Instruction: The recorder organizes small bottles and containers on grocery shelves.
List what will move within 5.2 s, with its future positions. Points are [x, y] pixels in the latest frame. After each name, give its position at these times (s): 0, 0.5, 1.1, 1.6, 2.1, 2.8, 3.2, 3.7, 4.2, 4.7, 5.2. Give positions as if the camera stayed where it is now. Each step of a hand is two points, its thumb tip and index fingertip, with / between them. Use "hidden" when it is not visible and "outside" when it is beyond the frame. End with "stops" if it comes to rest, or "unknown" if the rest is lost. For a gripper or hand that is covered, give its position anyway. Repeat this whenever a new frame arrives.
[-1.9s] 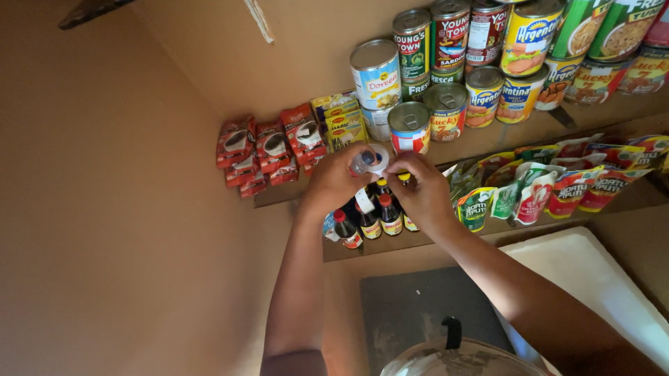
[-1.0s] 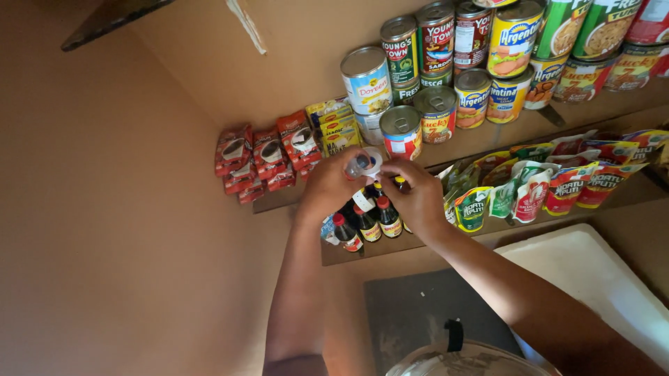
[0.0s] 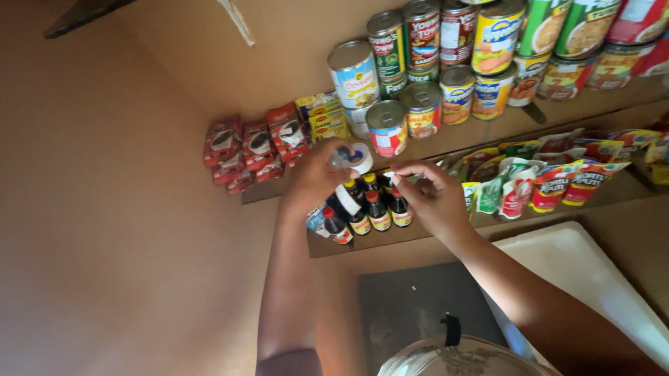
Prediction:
small clear bottle with black cap and red label: [339, 159] [355, 163] [577, 232] [657, 221] [656, 210] [655, 211] [663, 211] outside outside outside outside
left hand: [356, 176]/[349, 152] [365, 178]/[360, 148] [555, 222]/[566, 186] [667, 229]/[627, 174] outside/[632, 171] [668, 226]/[639, 175] outside/[647, 183] outside outside outside outside
right hand: [396, 182]/[397, 175] [478, 204]/[476, 197] [616, 242]/[615, 233] outside outside outside outside outside outside outside outside

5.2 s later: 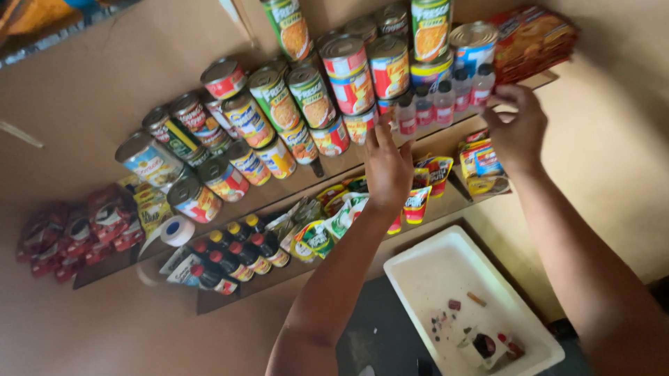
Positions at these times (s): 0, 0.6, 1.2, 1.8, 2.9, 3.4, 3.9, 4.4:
white price sticker roll with blue core: [177, 231] [177, 231] [177, 231] [177, 231] [177, 231] [177, 231] [169, 252] [162, 257]
small clear bottle with black cap and red label: hidden hidden hidden hidden [378, 295] [208, 297] [153, 303] [129, 287]
left hand: [408, 143]/[385, 115] [441, 259]/[443, 246] [424, 302]/[425, 297] [416, 310]/[418, 303] [371, 297]/[377, 276] [206, 301]/[198, 286] [155, 294]/[153, 281] [141, 281]/[129, 269]
right hand: [482, 108]/[498, 92] [502, 241]/[508, 242] [440, 333]/[438, 324] [415, 312]/[417, 311] [393, 309]/[388, 287] [233, 284]/[227, 273] [167, 267]/[153, 260] [164, 273]/[158, 272]

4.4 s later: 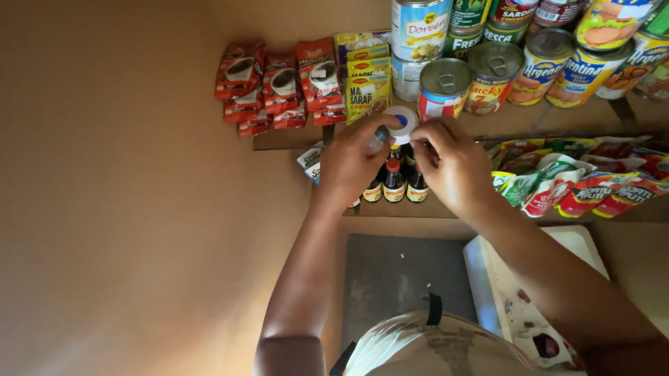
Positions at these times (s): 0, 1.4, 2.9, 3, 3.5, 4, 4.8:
white price sticker roll with blue core: [399, 123] [410, 127] stops
small clear bottle with black cap and red label: [376, 141] [386, 129] stops
left hand: [391, 141]/[392, 119] [415, 145]/[406, 128] [418, 146]/[406, 132] stops
right hand: [415, 143]/[417, 137] [423, 146]/[428, 137] stops

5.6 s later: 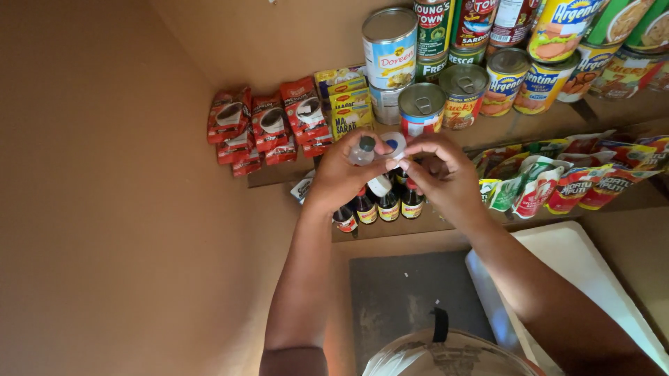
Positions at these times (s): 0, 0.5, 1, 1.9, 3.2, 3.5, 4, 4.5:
white price sticker roll with blue core: [392, 145] [404, 158] [423, 161] [443, 167] [458, 168] [462, 168] [461, 170] [460, 174]
small clear bottle with black cap and red label: [362, 151] [366, 166] [382, 187] [399, 193] [409, 194] [414, 193] [413, 193] [423, 204]
left hand: [393, 164]/[381, 154] [404, 175]/[387, 165] [422, 190]/[402, 182] [442, 198]/[421, 189] [452, 199]/[430, 190] [458, 200]/[435, 191] [454, 198]/[435, 189] [460, 206]/[442, 198]
right hand: [405, 164]/[409, 153] [419, 182]/[424, 159] [440, 191]/[447, 179] [461, 199]/[472, 185] [472, 201]/[487, 182] [476, 205]/[491, 192] [475, 205]/[485, 197] [485, 210]/[488, 205]

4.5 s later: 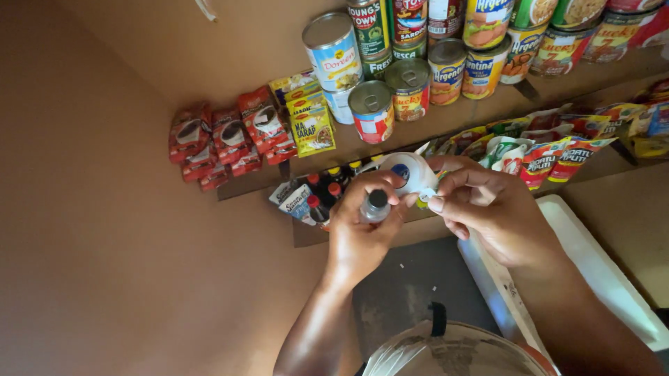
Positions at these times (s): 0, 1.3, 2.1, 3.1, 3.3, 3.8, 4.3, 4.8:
white price sticker roll with blue core: [407, 173] [616, 193] [638, 191] [649, 187] [651, 192] [650, 188] [616, 176] [566, 169]
small clear bottle with black cap and red label: [375, 207] [584, 231] [605, 227] [605, 219] [603, 222] [598, 224] [604, 216] [589, 216]
left hand: [411, 204]/[392, 199] [577, 197]/[588, 198] [595, 211]/[601, 191] [637, 234]/[612, 198] [635, 238]/[610, 200] [632, 238]/[608, 203] [589, 205]/[586, 182] [537, 197]/[541, 175]
right hand: [437, 205]/[440, 199] [630, 252]/[622, 240] [629, 243]/[628, 225] [641, 250]/[652, 221] [640, 249]/[656, 226] [632, 243]/[653, 234] [612, 254]/[635, 206] [590, 248]/[612, 193]

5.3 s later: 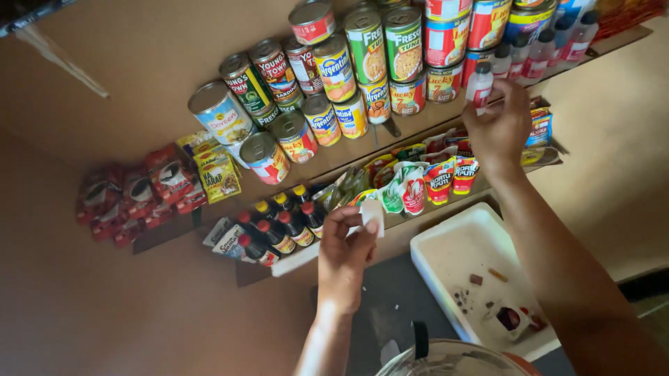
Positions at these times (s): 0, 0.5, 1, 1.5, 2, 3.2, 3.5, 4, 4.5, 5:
white price sticker roll with blue core: [371, 218] [395, 199] [418, 182] [439, 166] [382, 209] [345, 246] [319, 237] [238, 183] [238, 189] [303, 176]
small clear bottle with black cap and red label: [480, 87] [474, 91] [466, 87] [466, 87] [466, 87] [466, 87] [466, 87] [466, 87] [466, 87] hidden
left hand: [374, 227]/[359, 212] [450, 123]/[455, 107] [453, 117]/[452, 112] [444, 173]/[429, 155] [380, 222]/[377, 203] [352, 244]/[346, 234] [318, 232]/[313, 221] [248, 182]/[233, 180] [250, 186]/[239, 182] [356, 214]/[354, 213]
right hand: [470, 107]/[492, 86] [464, 112]/[489, 87] [473, 110]/[479, 99] [464, 172]/[463, 159] [406, 241]/[400, 214] [384, 273]/[381, 261] [389, 273]/[386, 262] [404, 267]/[399, 257] [435, 251]/[432, 241] [534, 263]/[535, 249]

